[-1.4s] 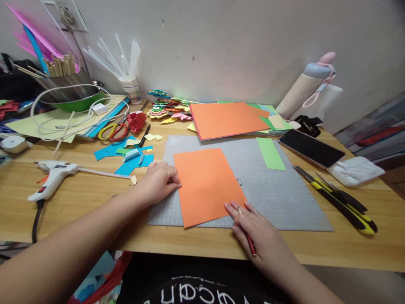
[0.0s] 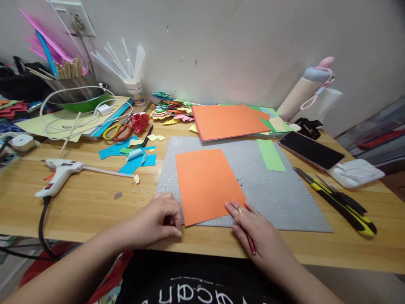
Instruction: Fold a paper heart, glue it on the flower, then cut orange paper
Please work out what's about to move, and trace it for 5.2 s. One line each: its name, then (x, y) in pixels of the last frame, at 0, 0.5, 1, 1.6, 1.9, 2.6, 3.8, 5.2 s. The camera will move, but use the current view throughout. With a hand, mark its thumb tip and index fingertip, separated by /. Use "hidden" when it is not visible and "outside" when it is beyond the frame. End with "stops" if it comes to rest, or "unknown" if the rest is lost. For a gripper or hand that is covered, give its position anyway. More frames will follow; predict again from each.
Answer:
orange paper sheet: (207, 185) (206, 185) (211, 179) (224, 135) (214, 163) hidden (213, 177) (204, 175)
short red pencil: (251, 242) (252, 237) (247, 244) (309, 178) (263, 171) (262, 166) stops
left hand: (182, 228)/(178, 228) (184, 215)/(196, 212) (221, 221)/(227, 219) (179, 161)/(185, 153) (192, 166)/(194, 159) (178, 171)/(165, 145) (175, 169)/(193, 169) (180, 190)/(176, 180)
right hand: (236, 227)/(225, 208) (235, 223)/(225, 210) (237, 222)/(224, 214) (295, 169)/(287, 159) (270, 166)/(260, 157) unknown

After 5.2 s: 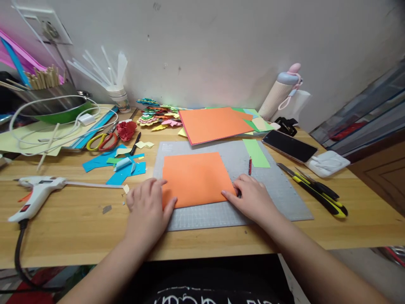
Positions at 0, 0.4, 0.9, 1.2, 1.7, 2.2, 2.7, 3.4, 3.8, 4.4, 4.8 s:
orange paper sheet: (196, 179) (194, 176) (193, 177) (192, 176) (191, 176) (190, 177) (193, 179) (188, 186) (187, 186) (187, 186) (192, 172)
left hand: (173, 197)/(168, 187) (216, 224)/(218, 195) (221, 226)/(216, 192) (220, 228)/(219, 195) (217, 230)/(213, 196) (182, 238)/(177, 199) (172, 233)/(173, 207) (170, 222)/(172, 206) stops
right hand: (224, 190)/(239, 197) (224, 191)/(233, 190) (220, 217)/(216, 190) (222, 209)/(215, 185) (215, 189)/(210, 172) unknown

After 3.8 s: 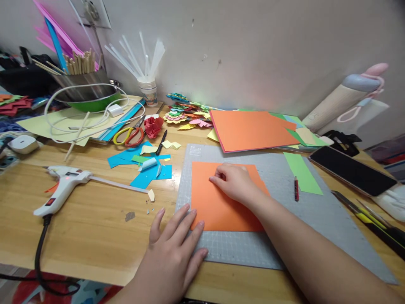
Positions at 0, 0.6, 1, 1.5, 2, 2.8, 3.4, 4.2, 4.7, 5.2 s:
orange paper sheet: (223, 203) (223, 202) (233, 188) (231, 194) (231, 194) (232, 195) (228, 192) (230, 192) stops
left hand: (203, 245)/(205, 226) (203, 245)/(206, 227) (203, 244)/(207, 227) (197, 242)/(206, 224) (195, 240)/(206, 225) (198, 237)/(208, 227) (222, 234)/(226, 229) (224, 216)/(221, 219) (223, 215)/(220, 219) (224, 217)/(227, 219)
right hand: (212, 176)/(220, 182) (212, 176)/(220, 182) (207, 208)/(203, 190) (251, 257)/(245, 222) (299, 238)/(289, 212) (249, 244)/(233, 224) (247, 220)/(241, 194) (252, 246)/(243, 237) (297, 243)/(281, 236) (289, 257)/(272, 235)

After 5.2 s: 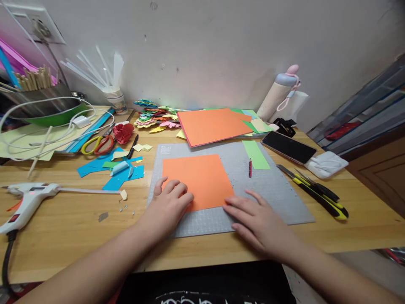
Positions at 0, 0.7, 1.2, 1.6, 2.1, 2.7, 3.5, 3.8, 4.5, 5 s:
orange paper sheet: (197, 181) (198, 180) (196, 182) (196, 183) (196, 183) (196, 186) (198, 235) (204, 220) (209, 209) (212, 206)
left hand: (188, 202)/(192, 204) (186, 214)/(199, 211) (162, 220)/(179, 217) (147, 225)/(166, 220) (137, 222)/(153, 224) (176, 184)/(165, 177) (133, 258)/(164, 258) unknown
right hand: (237, 221)/(226, 208) (234, 220)/(224, 210) (235, 220)/(225, 211) (234, 221)/(225, 211) (234, 221)/(224, 211) (234, 221)/(223, 210) (227, 181)/(225, 169) (224, 169)/(225, 173) (247, 187)/(246, 186) (247, 165)/(247, 159)

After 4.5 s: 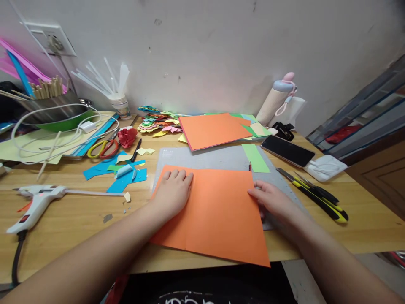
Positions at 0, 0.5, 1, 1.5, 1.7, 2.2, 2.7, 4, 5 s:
orange paper sheet: (210, 211) (212, 208) (215, 211) (215, 212) (215, 211) (216, 212) (213, 207) (217, 199) (228, 191)
left hand: (189, 184)/(192, 178) (191, 179)/(194, 173) (191, 178)/(196, 169) stops
right hand: (246, 189)/(245, 188) (247, 168)/(246, 162) (246, 176)/(248, 175) (246, 179)/(250, 178) (246, 179)/(251, 179) (246, 179)/(253, 179) (250, 182)/(259, 183) (248, 187)/(258, 187) (271, 198)/(282, 202)

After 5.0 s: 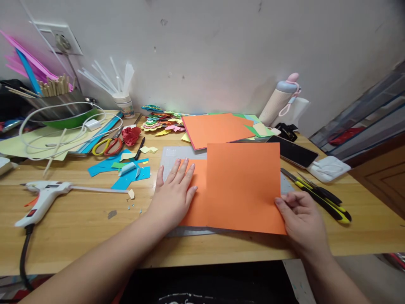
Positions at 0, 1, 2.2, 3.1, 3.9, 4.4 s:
orange paper sheet: (231, 189) (230, 202) (246, 209) (241, 211) (209, 207) (201, 189)
narrow orange paper piece: hidden (190, 191) (187, 205) (201, 135) (196, 139) (196, 139)
left hand: (194, 186)/(194, 167) (195, 192)/(194, 176) (186, 182)/(182, 169) (179, 144)/(172, 140) (167, 191)/(156, 173) (182, 232)/(198, 230)
right hand: (275, 197)/(285, 201) (264, 216)/(272, 222) (280, 225)/(277, 225) (278, 223)/(276, 224) (244, 199)/(239, 190) (245, 207)/(238, 189)

